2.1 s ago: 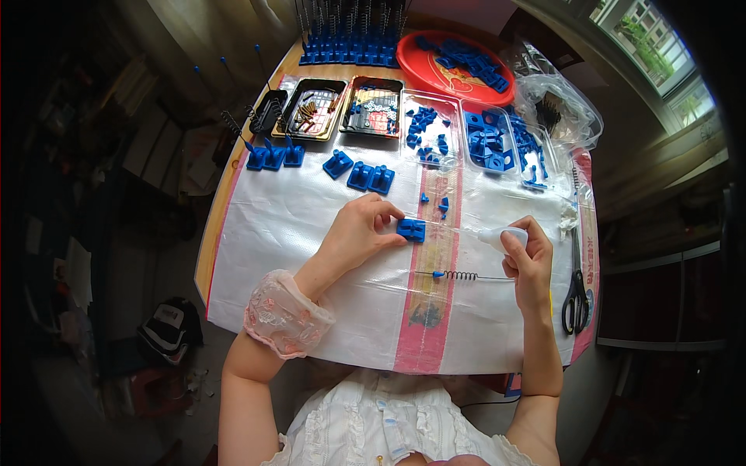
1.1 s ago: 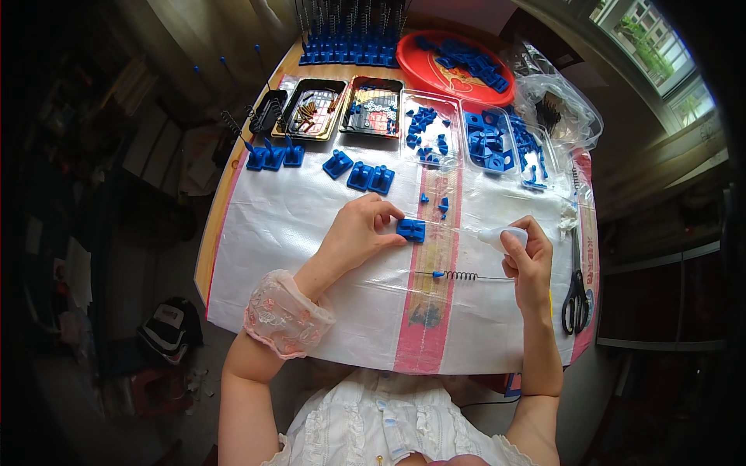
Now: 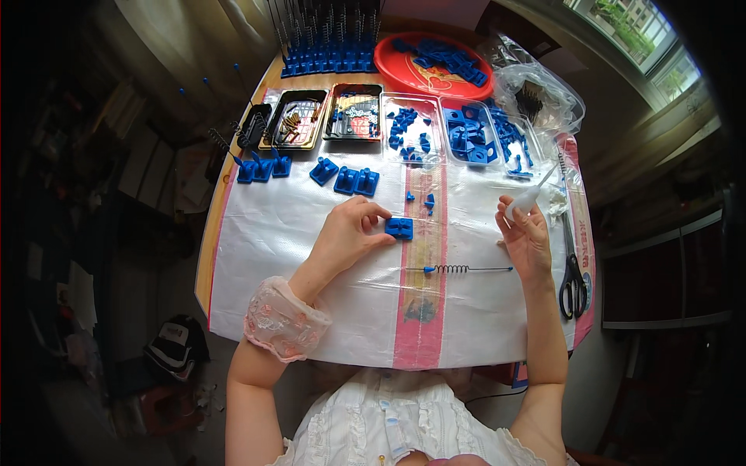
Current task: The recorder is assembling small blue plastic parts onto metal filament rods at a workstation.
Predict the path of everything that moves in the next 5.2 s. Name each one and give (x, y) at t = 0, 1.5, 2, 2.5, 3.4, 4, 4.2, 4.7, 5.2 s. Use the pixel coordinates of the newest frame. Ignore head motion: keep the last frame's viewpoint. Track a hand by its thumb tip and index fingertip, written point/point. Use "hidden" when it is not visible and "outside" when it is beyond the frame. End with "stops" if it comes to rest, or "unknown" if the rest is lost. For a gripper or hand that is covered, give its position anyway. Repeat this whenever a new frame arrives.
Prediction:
small white glue bottle: (525, 202) (486, 210) stops
metal rod with coil spring and blue tips: (456, 269) (456, 269) (456, 271) (474, 260) (480, 251) (482, 250) (483, 249) (485, 249) (522, 236)
left hand: (391, 241)/(389, 218) (414, 244)/(408, 241) (427, 274)/(428, 260) (431, 268)/(439, 266) (439, 268)/(449, 265) (436, 261)/(447, 276) (440, 267)/(449, 279) (442, 269)/(450, 280) (411, 269)/(410, 264)
right hand: (517, 206)/(513, 193) (493, 227)/(505, 213) (445, 277)/(449, 268) (461, 287)/(467, 283) (460, 263)/(457, 248) (462, 259)/(460, 250) (461, 260)/(459, 249) (464, 259)/(462, 252) (495, 244)/(495, 231)

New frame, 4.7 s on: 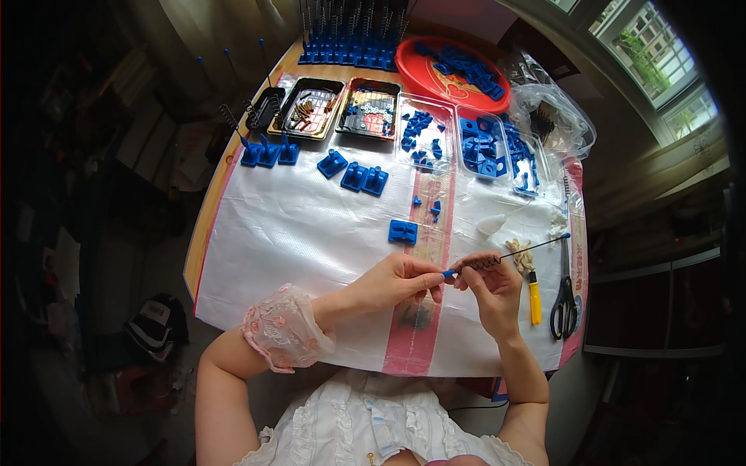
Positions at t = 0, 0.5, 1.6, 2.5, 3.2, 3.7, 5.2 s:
metal rod with coil spring and blue tips: (487, 262) (526, 254) (458, 208) (465, 207) (458, 209) (453, 210) (445, 217)
left hand: (443, 277)/(449, 289) (412, 274)/(411, 269) (408, 233)/(409, 225) (412, 239)/(411, 222) (412, 234)/(413, 225) (413, 240)/(413, 225) (408, 247)/(402, 223)
right hand: (466, 269)/(465, 263) (500, 258)/(502, 246) (436, 219)/(437, 209) (442, 217)/(443, 205) (435, 220)/(438, 209) (431, 221)/(433, 212) (427, 226)/(428, 213)

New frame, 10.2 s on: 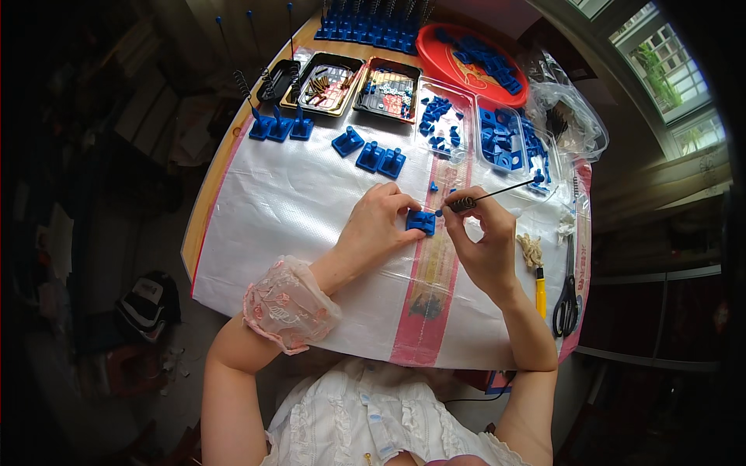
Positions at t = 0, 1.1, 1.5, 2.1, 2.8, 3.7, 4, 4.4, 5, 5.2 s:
metal rod with coil spring and blue tips: (466, 203) (457, 202) (460, 201) (465, 201) (464, 201) (464, 202) (463, 202) (459, 201) (455, 200) (451, 200)

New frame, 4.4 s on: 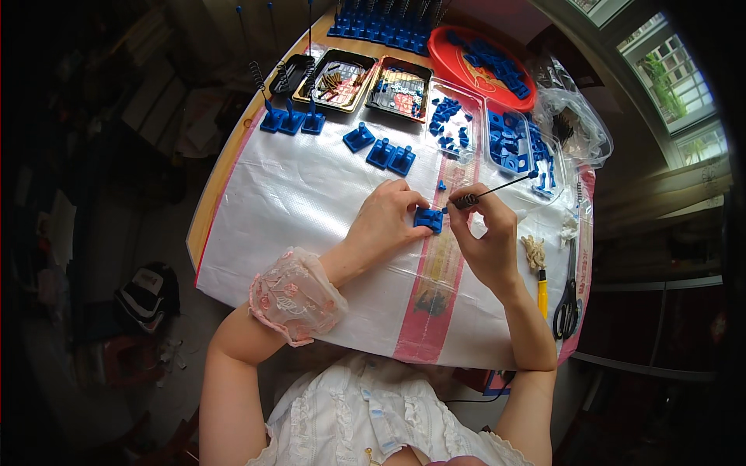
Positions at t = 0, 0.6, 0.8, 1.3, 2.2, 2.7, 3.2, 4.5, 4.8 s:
left hand: (429, 230)/(423, 209) (396, 259)/(411, 142) (292, 285)/(234, 85) (292, 250)/(247, 151) (351, 233)/(326, 158) (249, 408)/(224, 401) (267, 411)/(263, 408) (291, 399)/(282, 395) (294, 396)/(284, 390)

